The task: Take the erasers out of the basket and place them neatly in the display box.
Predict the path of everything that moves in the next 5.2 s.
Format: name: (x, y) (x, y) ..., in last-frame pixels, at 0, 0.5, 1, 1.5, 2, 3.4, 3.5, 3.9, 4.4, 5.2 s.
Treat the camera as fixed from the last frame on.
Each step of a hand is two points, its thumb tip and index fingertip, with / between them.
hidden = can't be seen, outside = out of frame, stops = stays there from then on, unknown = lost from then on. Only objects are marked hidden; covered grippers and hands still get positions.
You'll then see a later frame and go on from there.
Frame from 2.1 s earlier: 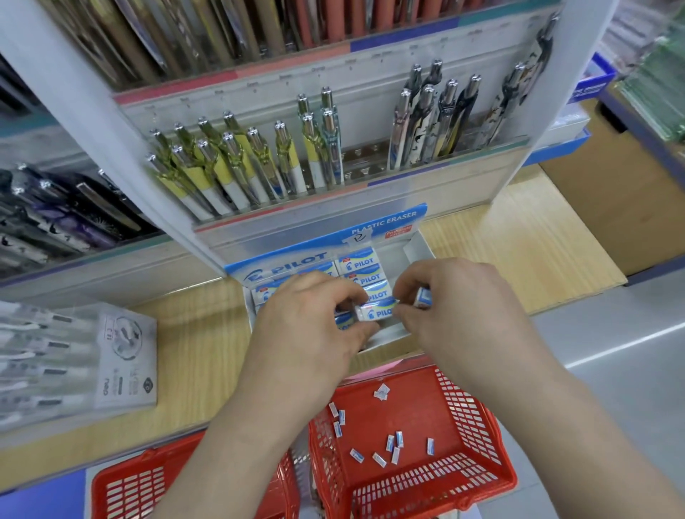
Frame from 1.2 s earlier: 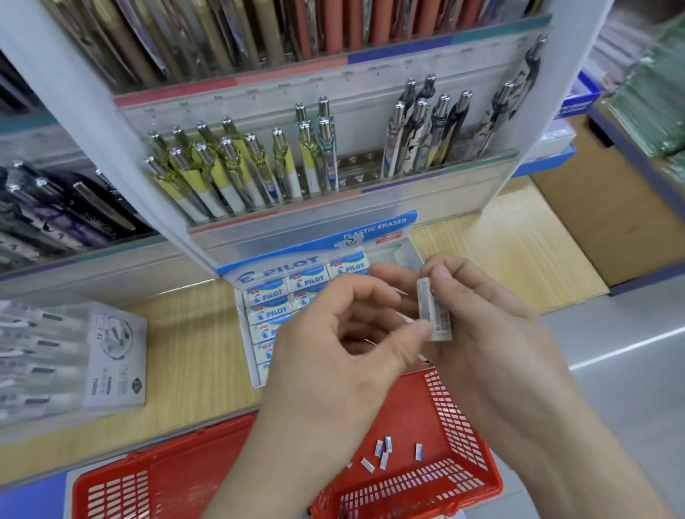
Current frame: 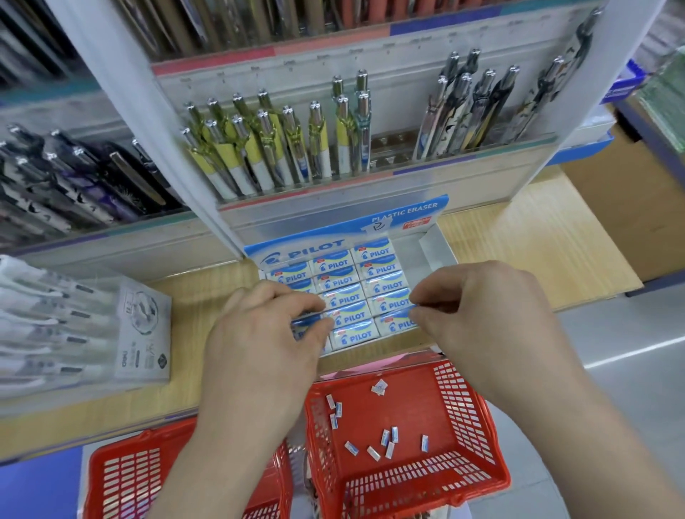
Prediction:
blue and white Pilot eraser: (385, 438) (385, 438) (385, 438) (385, 438) (380, 431) (626, 473) (652, 466) (578, 384) (429, 250) (426, 240)
blue and white Pilot eraser: (374, 453) (374, 453) (374, 453) (374, 453) hidden outside outside outside (633, 383) (554, 302)
blue and white Pilot eraser: (395, 434) (395, 434) (395, 434) (395, 434) (395, 423) hidden hidden (663, 388) (519, 271) (540, 279)
left hand: (332, 319)/(325, 305) (345, 317)/(333, 312) (436, 433)/(437, 424) (383, 469)/(385, 452) (378, 436)/(381, 420) (626, 502)/(654, 433) (678, 508)/(680, 423) (561, 407)/(570, 384) (421, 258)/(419, 242) (443, 249)/(449, 250)
right hand: (409, 306)/(406, 303) (407, 295)/(411, 294) (556, 410)/(554, 410) (438, 445)/(437, 434) (392, 424)/(406, 420) (673, 449)/(575, 428) outside/(583, 429) (619, 396)/(573, 368) (466, 263)/(465, 252) (543, 225)/(505, 266)

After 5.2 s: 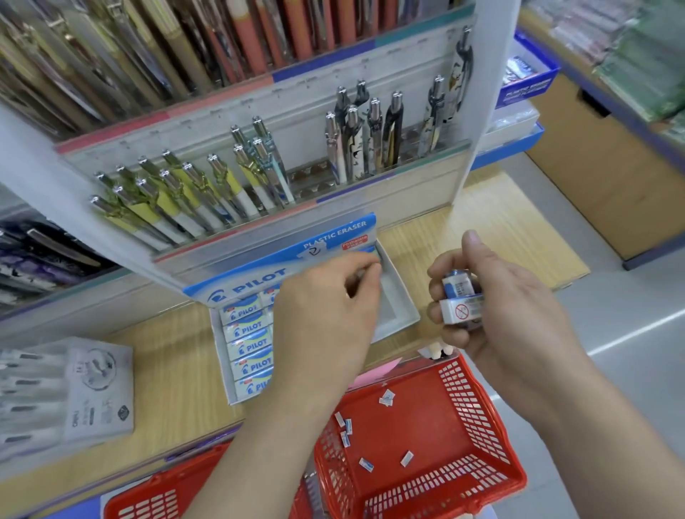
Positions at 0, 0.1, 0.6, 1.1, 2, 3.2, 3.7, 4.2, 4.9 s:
blue and white Pilot eraser: (462, 310) (465, 313) (429, 283) (393, 306) (368, 273) stops
blue and white Pilot eraser: (458, 286) (460, 287) (473, 292) (450, 294) (438, 281) (395, 322) (374, 290) (377, 286) hidden
blue and white Pilot eraser: hidden hidden hidden (467, 297) (465, 291) (430, 294) (455, 290) (436, 279) (392, 279)
left hand: (377, 266)/(385, 265) (419, 294)/(443, 272) (410, 286)/(433, 303) (419, 334)/(420, 260) (368, 280)/(358, 258) (385, 331)/(407, 278) (378, 300)/(365, 276) (385, 293)/(368, 283) (424, 314)/(407, 296)
right hand: (460, 231)/(431, 275) (469, 229)/(436, 276) (433, 305)/(412, 270) (392, 318)/(380, 269) (418, 282)/(414, 255) (387, 310)/(383, 262) (436, 286)/(414, 250) (418, 288)/(422, 249) (408, 295)/(394, 279)

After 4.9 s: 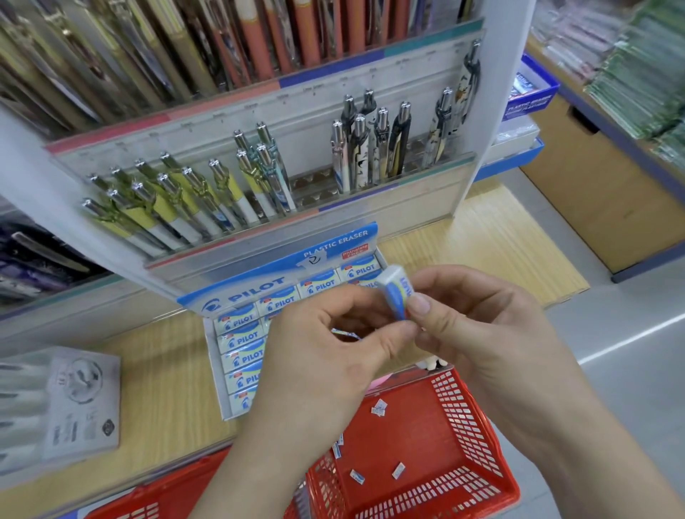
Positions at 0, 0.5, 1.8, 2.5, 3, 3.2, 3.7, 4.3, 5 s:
blue and white Pilot eraser: (397, 292) (387, 305) (387, 315) stops
blue and white Pilot eraser: (378, 411) (378, 411) (378, 411) (378, 411) (378, 411) (378, 411) (383, 428) (381, 434) (412, 456)
blue and white Pilot eraser: (356, 476) (356, 476) hidden hidden (361, 463) (362, 461) (367, 456) (372, 449) (397, 459)
blue and white Pilot eraser: (398, 471) (398, 471) (398, 471) (398, 471) (393, 459) (391, 456) hidden hidden (415, 452)
blue and white Pilot eraser: (340, 437) (340, 437) (340, 437) (340, 437) (340, 437) (343, 438) (348, 442) (354, 446) (380, 445)
blue and white Pilot eraser: (336, 450) (336, 450) (336, 450) (336, 450) (336, 450) hidden hidden hidden (385, 446)
left hand: (429, 329)/(412, 311) (387, 303)/(378, 284) (378, 329)/(388, 323) (375, 476)/(380, 482) (364, 461)/(361, 457) (348, 443)/(349, 433) (357, 434)/(359, 425) (362, 451)/(358, 442) (396, 449)/(391, 443)
right hand: (415, 310)/(399, 292) (382, 314)/(382, 266) (498, 349)/(490, 350) (434, 472)/(432, 469) (394, 462)/(390, 455) (395, 458)/(388, 445) (386, 428)/(380, 421) (379, 434)/(380, 431) (400, 436)/(402, 441)

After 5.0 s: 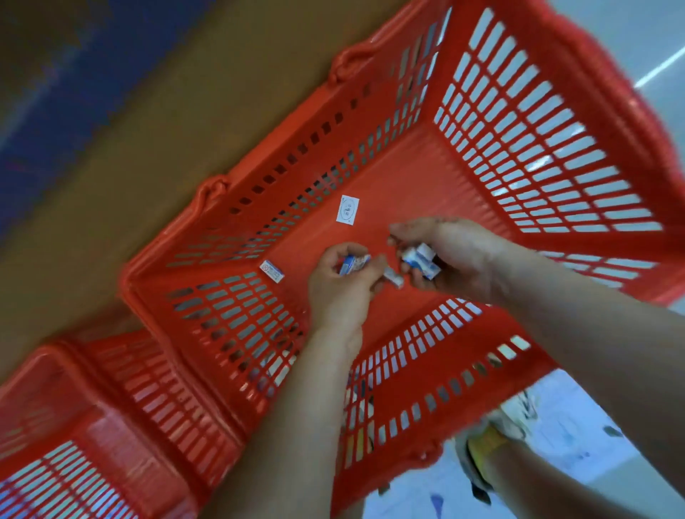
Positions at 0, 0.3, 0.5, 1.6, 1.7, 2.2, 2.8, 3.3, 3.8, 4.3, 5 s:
blue and white Pilot eraser: (420, 262) (540, 258) hidden hidden hidden hidden hidden hidden hidden hidden hidden
blue and white Pilot eraser: (426, 251) (651, 262) hidden hidden hidden hidden hidden hidden hidden hidden hidden
blue and white Pilot eraser: (361, 262) (409, 263) hidden hidden hidden hidden hidden hidden hidden hidden hidden
left hand: (385, 261)/(368, 253) (475, 216)/(463, 215) unknown
right hand: (385, 232)/(390, 241) (492, 330)/(438, 230) unknown

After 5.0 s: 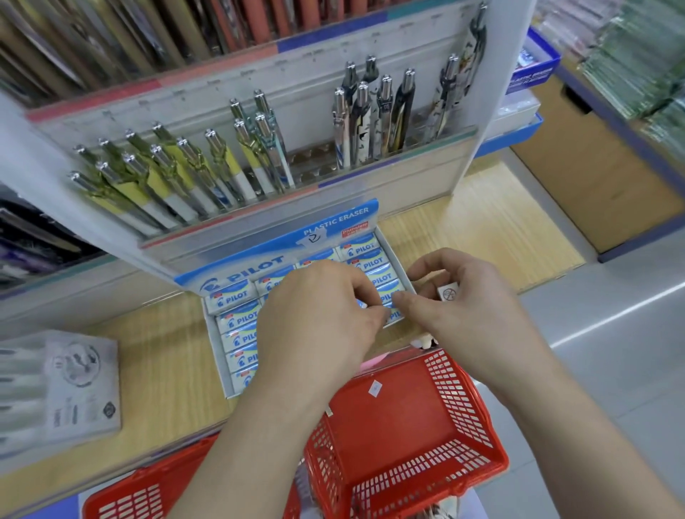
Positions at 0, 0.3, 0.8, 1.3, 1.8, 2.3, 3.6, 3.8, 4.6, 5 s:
blue and white Pilot eraser: (393, 312) (387, 313) (375, 316) stops
blue and white Pilot eraser: (448, 292) (452, 294) (362, 288) (250, 305) (235, 314) (225, 319) (219, 320) stops
blue and white Pilot eraser: (355, 321) (361, 320) (307, 338) (174, 360) (172, 348) (178, 353) (204, 350) (205, 343) (226, 339) (226, 339)
blue and white Pilot eraser: hidden hidden (301, 355) hidden hidden hidden (139, 392) (141, 382) (144, 380) (148, 360)
left hand: (392, 298)/(379, 302) (425, 299)/(417, 283) (375, 309)/(366, 276) (236, 318)/(245, 321) (219, 316)/(210, 316) (227, 322)/(205, 324) (235, 353)/(223, 314) (225, 341)/(211, 326) (193, 361)/(188, 319) (188, 364)/(189, 312)
right hand: (394, 294)/(405, 282) (441, 280)/(433, 249) (367, 290)/(362, 262) (267, 307)/(261, 288) (247, 310)/(255, 299) (227, 312)/(236, 285) (218, 327)/(222, 318) (222, 339)/(233, 332) (244, 310)/(237, 316) (189, 377)/(189, 341)

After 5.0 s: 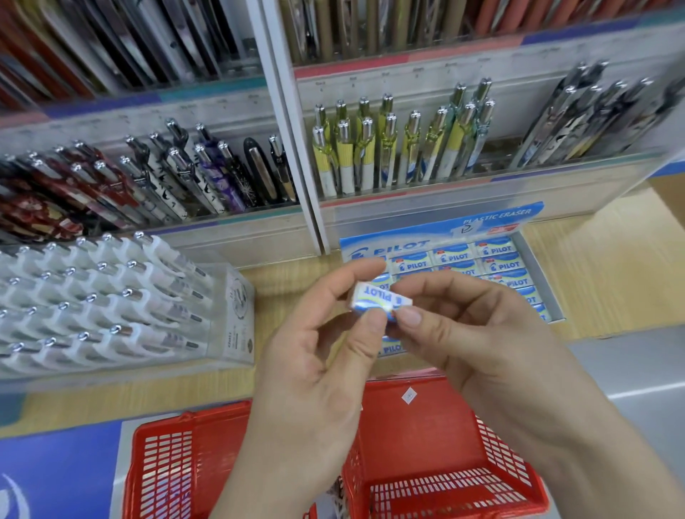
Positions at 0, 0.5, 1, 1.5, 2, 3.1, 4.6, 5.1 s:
blue and white Pilot eraser: (380, 301) (416, 337) (390, 322) (380, 324) stops
blue and white Pilot eraser: (360, 401) (360, 401) (360, 401) (360, 401) (360, 401) hidden (496, 356) (399, 329)
left hand: (393, 314)/(401, 268) (411, 339)/(408, 278) (386, 335)/(384, 306) (366, 322)/(362, 269) (355, 306)/(363, 278) (369, 410)/(367, 405) (549, 390)/(562, 384) (372, 328)/(369, 320)
right hand: (410, 325)/(391, 294) (417, 324)/(393, 286) (387, 327)/(389, 311) (381, 317)/(383, 296) (412, 294)/(399, 266) (434, 438)/(428, 435) (624, 402)/(638, 402) (432, 330)/(432, 324)

